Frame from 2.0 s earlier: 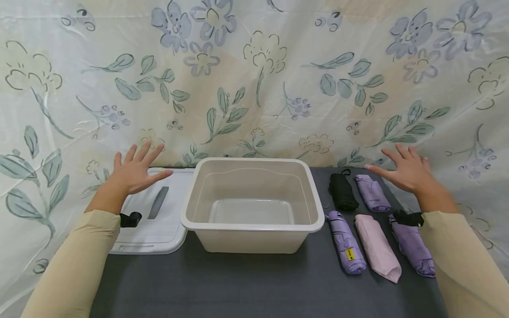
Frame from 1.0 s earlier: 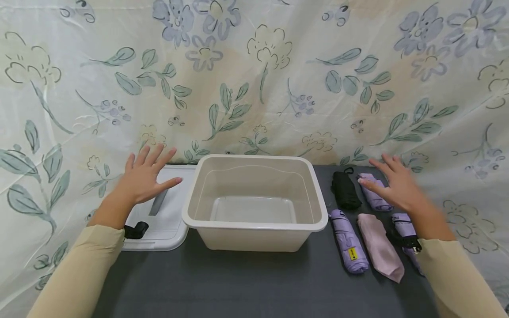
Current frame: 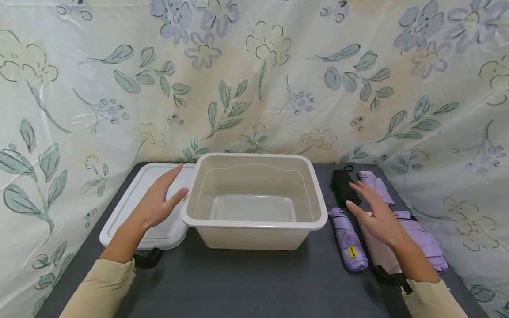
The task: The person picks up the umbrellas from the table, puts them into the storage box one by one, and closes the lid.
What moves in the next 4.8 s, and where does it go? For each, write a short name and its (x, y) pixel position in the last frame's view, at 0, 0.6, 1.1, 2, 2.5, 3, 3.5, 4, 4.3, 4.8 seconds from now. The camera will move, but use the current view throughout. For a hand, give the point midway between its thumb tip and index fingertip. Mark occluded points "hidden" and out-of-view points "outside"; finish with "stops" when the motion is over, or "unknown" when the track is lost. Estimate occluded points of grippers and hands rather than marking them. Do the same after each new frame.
purple folded umbrella with yellow tag: (348, 240) (348, 240) (348, 240) (348, 240) (348, 240) (345, 238) (343, 233) (342, 227) (342, 220) (343, 207)
left hand: (186, 177) (191, 175) (193, 175) stops
right hand: (353, 194) (345, 214) (342, 228) (342, 231) (345, 233) (344, 232) (341, 226) (338, 217) (340, 213) (341, 198)

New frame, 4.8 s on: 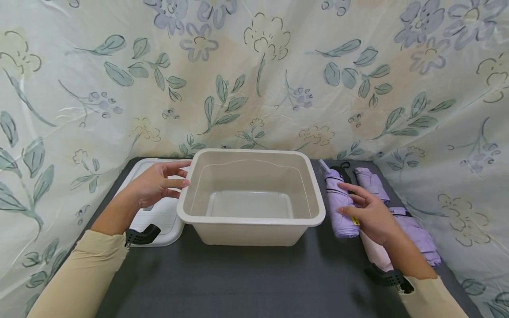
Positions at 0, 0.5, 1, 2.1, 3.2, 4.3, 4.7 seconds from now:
purple folded umbrella with yellow tag: (340, 204) (342, 192) (338, 177) (280, 173) (241, 187) (226, 203) (222, 206)
right hand: (339, 196) (343, 181) (338, 162) (277, 160) (233, 179) (219, 202) (215, 208)

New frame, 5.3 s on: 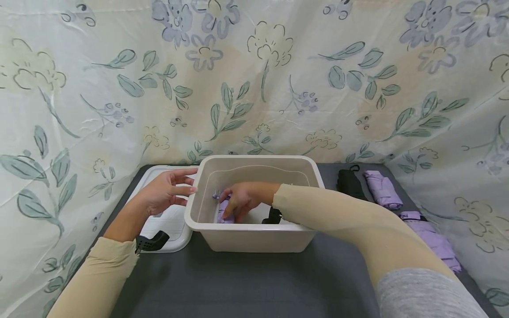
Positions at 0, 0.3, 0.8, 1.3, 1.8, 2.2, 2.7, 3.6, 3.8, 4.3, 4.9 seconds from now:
right hand: (222, 212) (220, 207) (219, 204) (224, 192) (233, 181) (246, 173) (277, 164) (331, 178) (345, 186) (378, 206) (387, 223)

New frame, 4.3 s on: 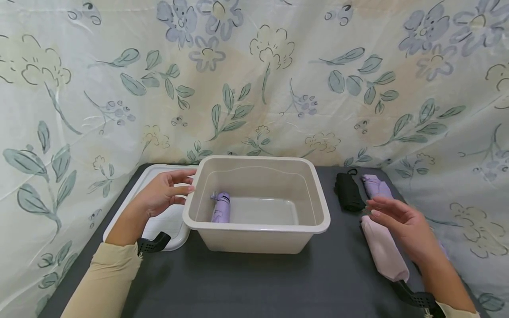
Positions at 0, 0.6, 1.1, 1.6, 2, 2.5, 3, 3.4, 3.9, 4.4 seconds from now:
pink folded umbrella: (385, 248) (385, 248) (385, 248) (377, 242) (377, 242) (376, 243) (377, 246) (377, 246) (364, 230) (352, 221)
right hand: (375, 207) (383, 225) (382, 230) (380, 235) (377, 234) (374, 235) (371, 233) (370, 233) (364, 222) (360, 211)

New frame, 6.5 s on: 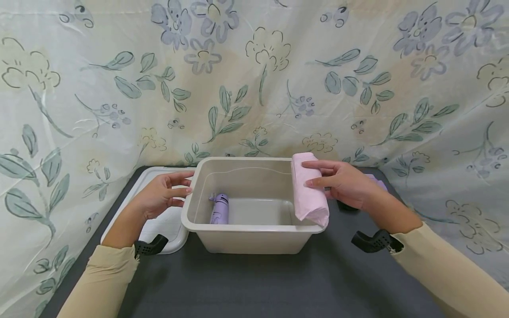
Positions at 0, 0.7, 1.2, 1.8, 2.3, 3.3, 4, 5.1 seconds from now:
pink folded umbrella: (309, 188) (285, 185) (270, 187) (256, 197) (241, 203) (232, 207) (234, 209) (236, 210)
right hand: (306, 174) (281, 171) (265, 177) (249, 187) (235, 196) (227, 203) (228, 203) (254, 178)

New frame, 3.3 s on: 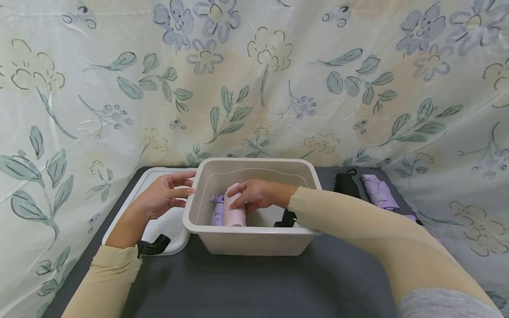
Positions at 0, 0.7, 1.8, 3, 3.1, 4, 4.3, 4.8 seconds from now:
right hand: (229, 204) (230, 204) (256, 179) (295, 174) (299, 172) (356, 183) (369, 194) (392, 208)

